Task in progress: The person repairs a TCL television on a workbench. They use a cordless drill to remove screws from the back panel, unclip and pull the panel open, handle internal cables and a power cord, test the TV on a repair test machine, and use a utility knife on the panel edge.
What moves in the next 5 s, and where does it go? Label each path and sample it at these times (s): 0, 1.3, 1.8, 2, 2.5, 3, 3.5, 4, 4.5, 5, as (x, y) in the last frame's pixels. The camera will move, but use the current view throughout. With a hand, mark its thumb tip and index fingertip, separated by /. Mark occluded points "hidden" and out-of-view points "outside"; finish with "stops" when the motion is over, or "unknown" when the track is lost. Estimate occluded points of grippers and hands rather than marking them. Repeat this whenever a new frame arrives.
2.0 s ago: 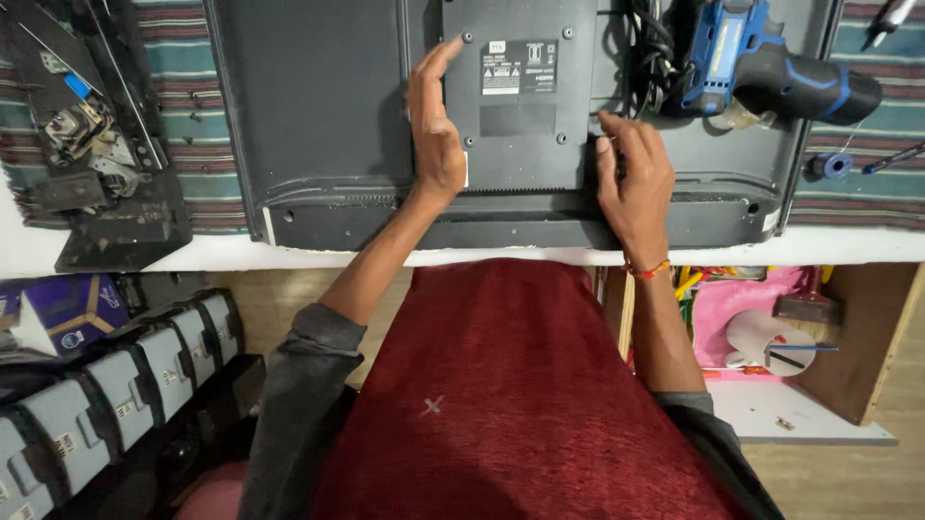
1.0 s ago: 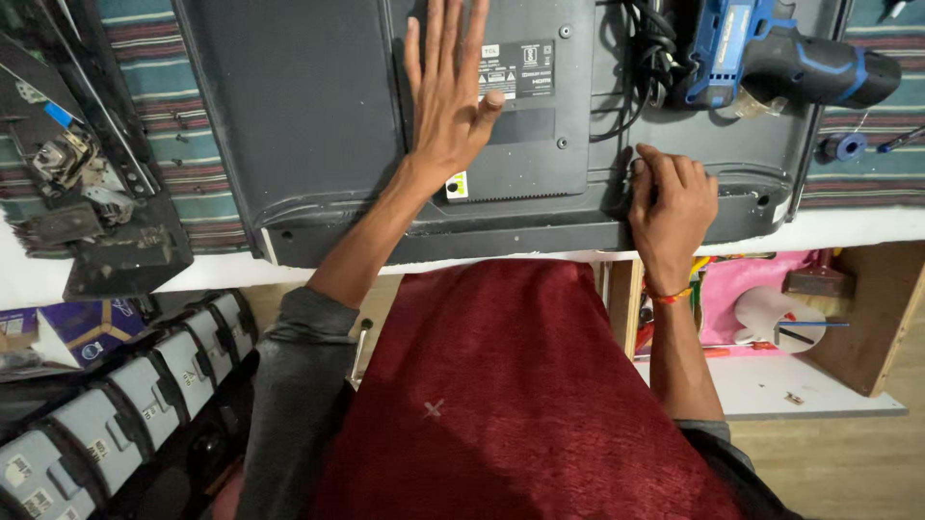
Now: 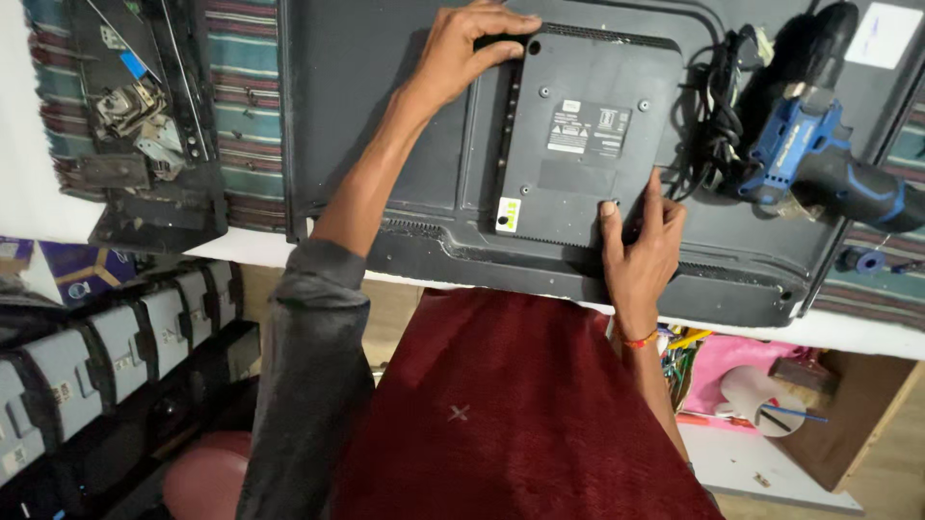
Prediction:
right hand: (605, 212)/(654, 175) (496, 216)/(576, 171) (500, 214)/(579, 172) (507, 210)/(584, 167) (525, 205)/(598, 161) (522, 205)/(599, 160) (514, 205)/(592, 164) (510, 208)/(588, 164) (489, 218)/(568, 178) (792, 187)/(863, 117)

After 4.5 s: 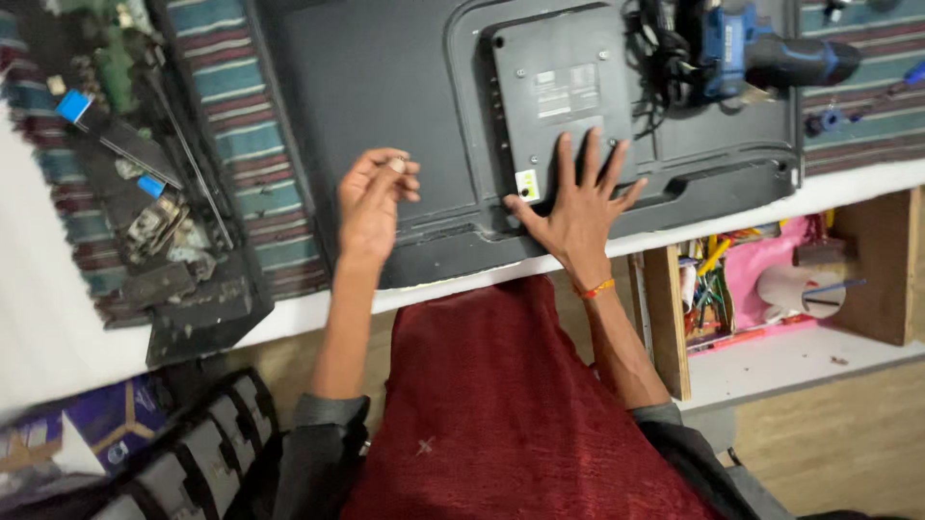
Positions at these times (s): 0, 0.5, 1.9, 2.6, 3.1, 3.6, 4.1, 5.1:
blue and black cordless drill: (749, 52) (721, 47) (711, 215) (755, 226) (810, 241) (785, 256) (723, 248) (646, 230)
small dark screw: (400, 163) hidden (499, 148) (536, 133) (616, 100) (574, 155) (534, 189) hidden
left hand: (393, 162)/(397, 156) (471, 153)/(476, 159) (488, 149)/(505, 143) (436, 150)/(445, 142) (517, 193)/(498, 106) (519, 200)/(502, 107) (513, 210)/(506, 114) (515, 214)/(509, 114)
right hand: (515, 200)/(570, 138) (748, 84)/(778, 6) (696, 267)/(719, 224) (707, 269)/(720, 231) (754, 277)/(795, 242) (754, 299)/(780, 255) (726, 298)/(727, 216) (684, 260)/(627, 173)

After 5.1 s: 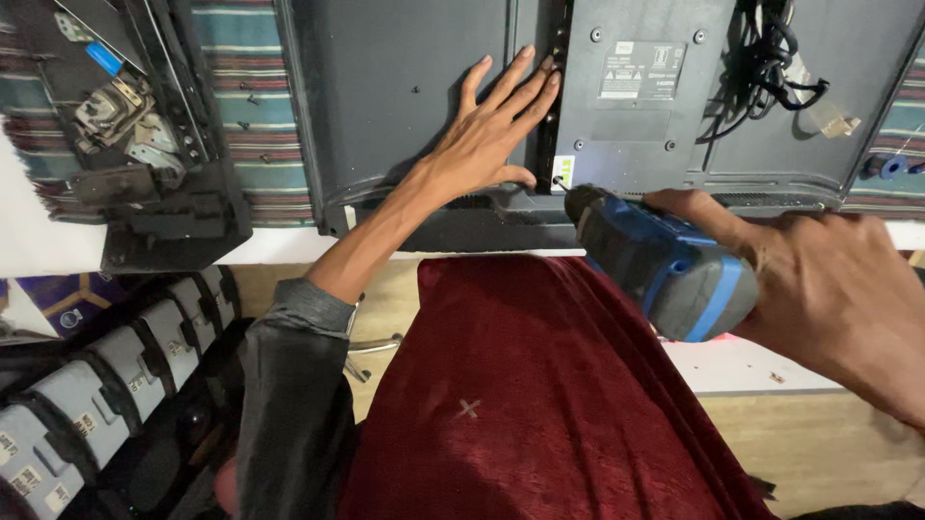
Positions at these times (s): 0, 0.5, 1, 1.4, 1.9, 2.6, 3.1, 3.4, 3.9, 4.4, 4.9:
blue and black cordless drill: (665, 264) (795, 319) (809, 296) (784, 266) (769, 224) (855, 15) outside outside (812, 74) (844, 272) (815, 348)
small dark screw: (416, 90) (453, 86) (494, 83) (531, 79) (540, 66) outside hidden hidden hidden hidden hidden
left hand: (528, 190)/(555, 79) (435, 85)/(421, 65) (468, 74)/(468, 72) (517, 66)/(546, 72) (537, 44)/(559, 62) (583, 110)/(570, 28) (585, 112)/(570, 27) (583, 109)/(569, 28) (322, 67)/(317, 64) (382, 84)/(378, 78) (606, 139)/(620, 147)
right hand: (693, 310)/(668, 200) (744, 340)/(756, 234) (743, 329)/(797, 279) (722, 305)/(770, 253) (714, 265)/(793, 178) (795, 103)/outside (765, 21)/outside (773, 20)/outside (756, 185)/(770, 123) (766, 315)/(829, 257) (751, 376)/(832, 328)

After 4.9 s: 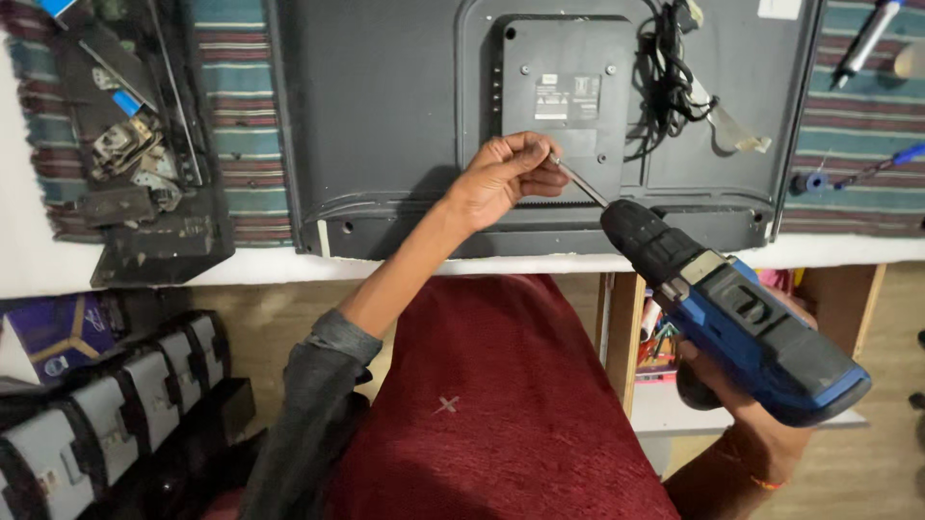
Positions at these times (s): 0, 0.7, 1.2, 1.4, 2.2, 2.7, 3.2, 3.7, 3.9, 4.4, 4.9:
blue and black cordless drill: (744, 321) (776, 275) (778, 194) (771, 180) (737, 230) (717, 272) (712, 291) (716, 287) (719, 274) (721, 246) (701, 223)
small metal screw: (554, 157) (603, 157) (599, 156) (599, 157) hidden hidden (602, 158) stops
small metal screw: hidden hidden hidden hidden hidden (278, 165) (488, 144) (496, 169) (486, 155) (519, 160) (514, 157)
left hand: (536, 147)/(552, 156) (344, 132)/(337, 134) (284, 214)/(272, 205) (278, 214)/(267, 203) (266, 198)/(258, 187) (282, 165)/(273, 157) (471, 143)/(492, 142) (483, 166)/(500, 161) (483, 165)/(496, 147) (454, 140)/(442, 119) (441, 131)/(429, 116)
right hand: (692, 355)/(758, 302) (726, 314)/(755, 279) (749, 254)/(774, 157) (757, 236)/(765, 144) (698, 275)/(727, 196) (676, 306)/(719, 232) (663, 328)/(729, 248) (669, 323)/(714, 251) (672, 311)/(720, 239) (685, 295)/(718, 225) (666, 250)/(679, 176)

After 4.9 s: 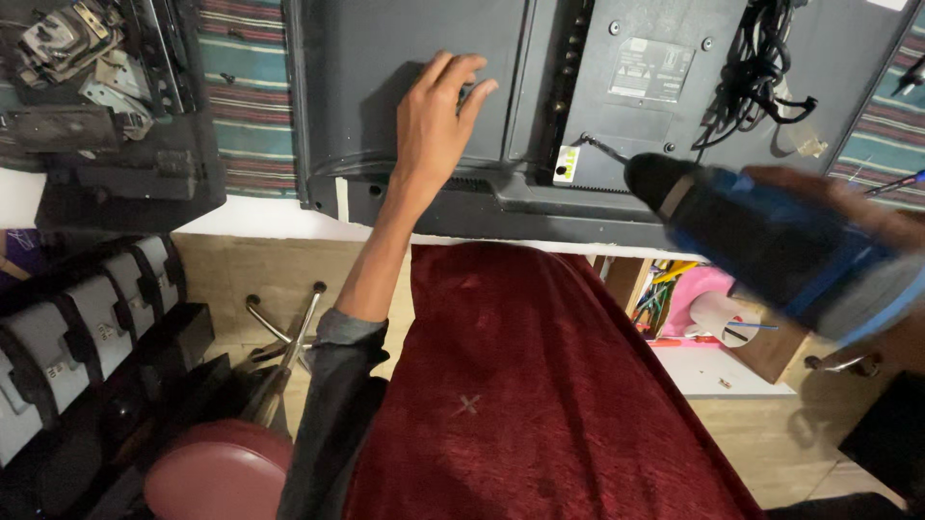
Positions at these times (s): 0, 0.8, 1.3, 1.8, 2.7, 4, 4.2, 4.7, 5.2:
blue and black cordless drill: (781, 248) (744, 145) (741, 201) (797, 259) (777, 274) (829, 179) (848, 154) (832, 103) outside
small metal screw: hidden hidden hidden hidden (590, 61) (616, 28) stops
left hand: (491, 85)/(479, 64) (246, 60)/(239, 51) (240, 23)/(234, 9) (530, 11)/outside (603, 54)/(613, 58) (413, 24)/outside (279, 61)/(255, 42) (247, 104)/(234, 70) (249, 115)/(235, 81)
right hand: (743, 274)/(759, 189) (730, 210)/(736, 108) (738, 255)/(759, 155) (730, 294)/(815, 232) (719, 303)/(799, 240) (755, 230)/(813, 171) (767, 209)/(820, 152) (784, 172)/(834, 63) (802, 83)/outside

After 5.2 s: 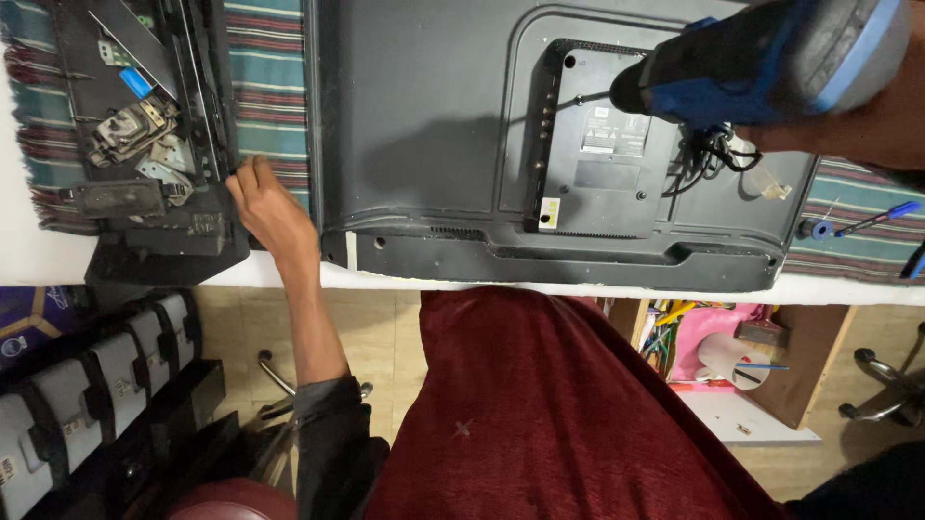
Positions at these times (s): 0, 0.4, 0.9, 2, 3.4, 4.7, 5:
blue and black cordless drill: (759, 65) (753, 48) (721, 151) (747, 308) (874, 130) (789, 161) (644, 157)
small metal screw: hidden hidden (266, 166) (605, 108) (674, 105) hidden hidden
left hand: (273, 184)/(263, 156) (250, 189)/(247, 164) (273, 163)/(263, 155) (595, 91)/(616, 106) (681, 176)/(702, 173) (653, 257)/(663, 242) (618, 294)/(587, 213)
right hand: (742, 142)/(727, 47) (738, 125)/(721, 34) (721, 208)/(739, 102) (694, 322)/(767, 277) (824, 193)/(867, 98) (772, 213)/(823, 121) (604, 203)/(609, 171)

